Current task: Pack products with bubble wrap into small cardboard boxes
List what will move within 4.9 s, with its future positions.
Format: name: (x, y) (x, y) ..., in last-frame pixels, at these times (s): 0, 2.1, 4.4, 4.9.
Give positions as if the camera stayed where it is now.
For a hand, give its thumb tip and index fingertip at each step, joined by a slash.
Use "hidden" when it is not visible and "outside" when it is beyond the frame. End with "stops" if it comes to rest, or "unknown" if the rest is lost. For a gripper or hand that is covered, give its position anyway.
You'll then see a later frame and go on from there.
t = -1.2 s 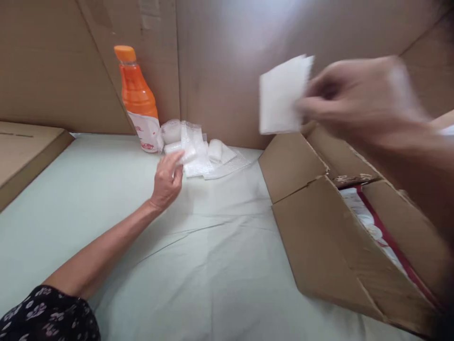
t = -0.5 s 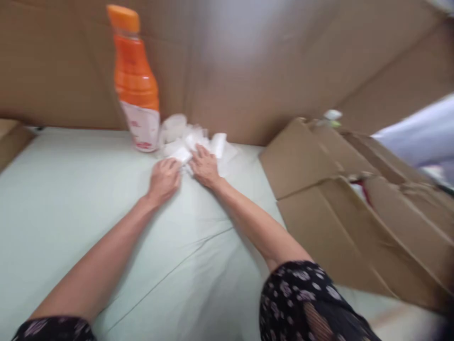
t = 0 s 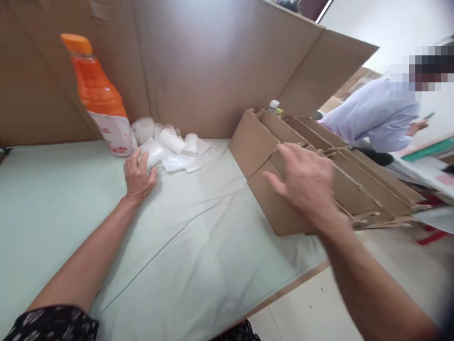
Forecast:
small cardboard box with snack bags: (298, 199) (86, 218) (114, 148) (114, 148)
bubble wrap strip: (175, 163) (175, 163) (175, 163) (191, 160)
left hand: (155, 168)/(150, 153) (57, 264)/(54, 260) unknown
right hand: (262, 170)/(268, 154) (156, 189)/(147, 172) (163, 199)/(157, 195) (181, 168)/(175, 162)

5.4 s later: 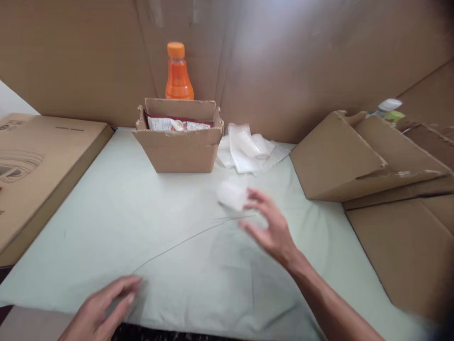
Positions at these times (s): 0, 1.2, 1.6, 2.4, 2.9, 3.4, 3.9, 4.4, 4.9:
bubble wrap strip: (233, 196) (204, 223) (200, 225) (190, 238) (183, 218) (181, 210) (184, 221) (187, 223) (184, 246)
left hand: (137, 292)/(146, 281) (199, 241)/(200, 227) (157, 223)/(163, 216) (168, 188)/(164, 168) (168, 257)/(176, 242) (169, 242)/(160, 213) (165, 246)/(169, 227) (168, 230)/(171, 215) (176, 243)/(172, 213)
right hand: (245, 213)/(244, 206) (214, 235)/(209, 226) (237, 239)/(237, 228) (214, 282)/(209, 249) (208, 249)/(202, 239) (192, 245)/(186, 242) (190, 255)/(184, 246) (190, 248)/(186, 236) (187, 251)/(186, 225)

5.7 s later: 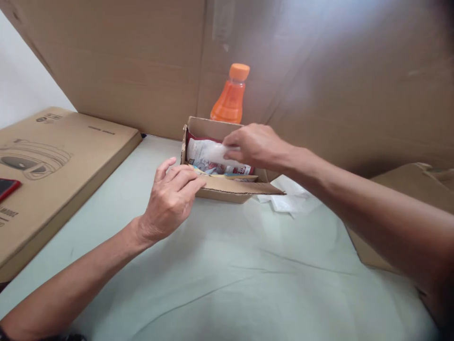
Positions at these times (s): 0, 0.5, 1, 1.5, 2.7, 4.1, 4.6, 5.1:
small cardboard box with snack bags: (221, 166) (223, 165) (248, 203) (190, 234) (75, 105) (117, 126) stops
small cardboard box with white carton: (401, 204) (401, 204) (401, 204) (401, 204) (401, 204) outside (354, 310) (208, 177)
bubble wrap strip: (219, 154) (227, 179) (235, 204) (235, 204) hidden hidden hidden hidden
left hand: (190, 185)/(205, 186) (176, 182)/(162, 153) (201, 253)/(191, 215) (154, 298)/(110, 241) (97, 147)/(57, 129) (218, 286)/(214, 244) (273, 309)/(261, 268) (191, 203)/(178, 192)
right hand: (229, 155)/(226, 154) (299, 149)/(292, 150) (272, 228)/(273, 214) (223, 254)/(228, 226) (148, 209)/(142, 199) unknown

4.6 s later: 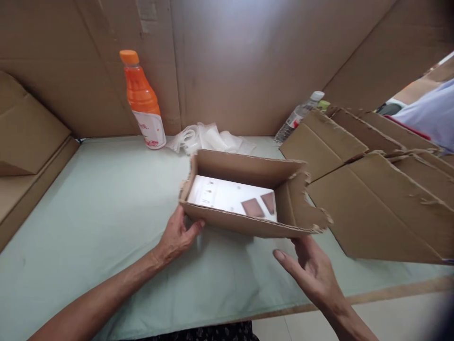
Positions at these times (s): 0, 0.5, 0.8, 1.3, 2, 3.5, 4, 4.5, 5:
small cardboard box with white carton: (245, 197) (143, 152) (144, 154) (146, 152) (153, 145) (143, 139) stops
bubble wrap strip: hidden hidden hidden (226, 173) (222, 208) (215, 197) (193, 246) (165, 237) (133, 259)
bubble wrap strip: hidden hidden hidden hidden hidden (246, 170) (250, 169) (247, 190) (187, 204)
left hand: (202, 218)/(197, 202) (137, 178)/(124, 173) (139, 180)/(127, 176) (138, 182)/(125, 175) (133, 178)/(121, 167) (216, 234)/(220, 239) (173, 258)/(177, 251) (160, 230)/(153, 232) (120, 262)/(115, 250)
right hand: (271, 244)/(273, 228) (194, 164)/(188, 152) (184, 126)/(184, 125) (231, 158)/(231, 156) (184, 162)/(182, 154) (262, 192)/(259, 185) (262, 169)/(266, 169) (255, 190)/(262, 179) (190, 183)/(191, 173)

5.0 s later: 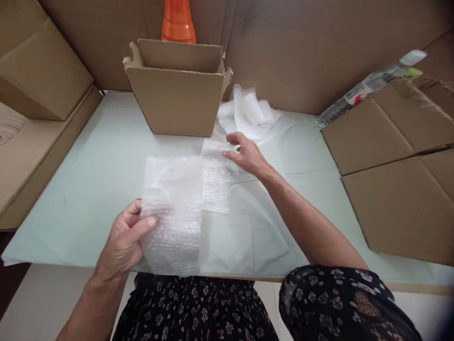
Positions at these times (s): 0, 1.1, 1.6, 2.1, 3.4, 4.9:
bubble wrap strip: (172, 216) (204, 237) (201, 238) (216, 201) (211, 192) (209, 202)
bubble wrap strip: (216, 175) (216, 170) (218, 169) (219, 163) (209, 168) (209, 201)
left hand: (159, 216)/(151, 205) (182, 256)/(190, 249) (162, 254)/(188, 249) (198, 193)/(200, 197) (196, 190)/(200, 171) (203, 207)/(201, 176)
right hand: (223, 154)/(225, 143) (216, 203)/(208, 200) (216, 203)/(207, 199) (232, 194)/(219, 188) (227, 208)/(221, 199) (213, 209)/(209, 189)

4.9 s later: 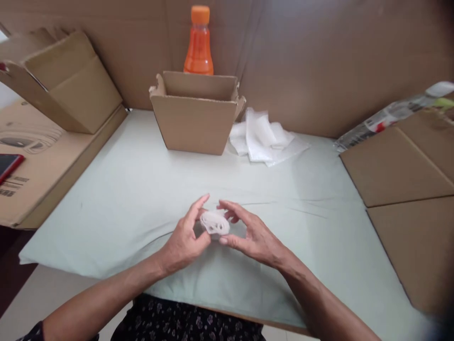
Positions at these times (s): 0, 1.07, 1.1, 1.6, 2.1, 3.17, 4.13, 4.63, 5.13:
small cardboard box with white carton: (196, 116) (183, 154) (181, 155) (187, 152) (185, 155) outside (99, 111) stops
small cardboard box with purple-white packs: (419, 251) (419, 251) (419, 251) (419, 251) (419, 251) (419, 251) (419, 251) (352, 235) (284, 217)
bubble wrap strip: (215, 223) (257, 109) (260, 102) (219, 151) (226, 154) hidden hidden hidden hidden
bubble wrap strip: (215, 223) (258, 109) (260, 102) (219, 151) (226, 154) hidden hidden hidden hidden
left hand: (208, 228)/(208, 194) (157, 176)/(176, 171) (157, 176)/(175, 171) (160, 164)/(176, 156) (143, 189)/(124, 165) (11, 195)/outside (145, 227)/(148, 211) (193, 234)/(201, 224) (199, 238)/(194, 210)

